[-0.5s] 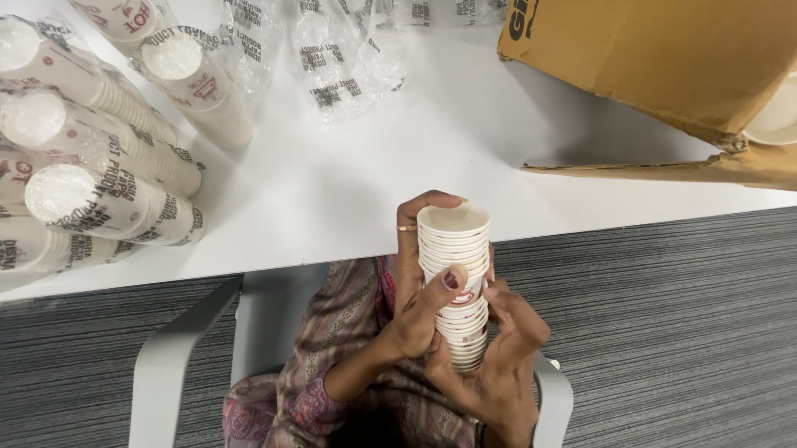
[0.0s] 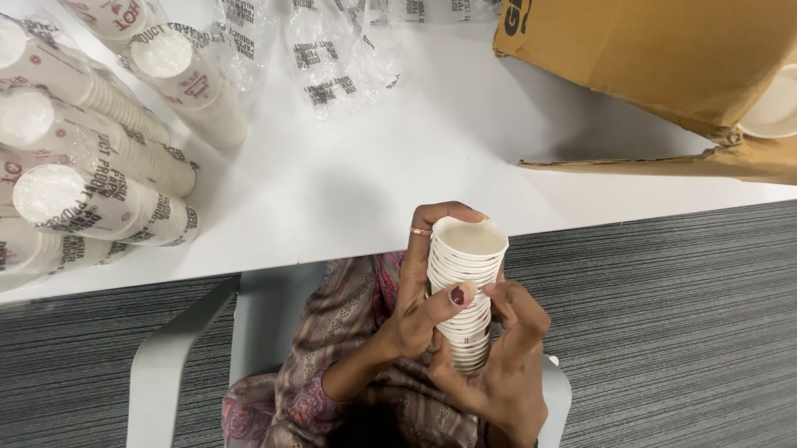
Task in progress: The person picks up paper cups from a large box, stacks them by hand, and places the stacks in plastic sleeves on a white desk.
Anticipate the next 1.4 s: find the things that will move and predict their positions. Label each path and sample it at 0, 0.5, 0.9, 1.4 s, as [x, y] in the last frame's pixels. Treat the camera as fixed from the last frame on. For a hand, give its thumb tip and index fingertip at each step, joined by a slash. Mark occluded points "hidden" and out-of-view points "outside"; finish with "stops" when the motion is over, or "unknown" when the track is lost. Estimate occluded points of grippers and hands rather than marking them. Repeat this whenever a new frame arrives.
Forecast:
left hand: [469, 290]/[469, 212] [466, 271]/[463, 204] [464, 281]/[477, 218] [468, 265]/[486, 220]

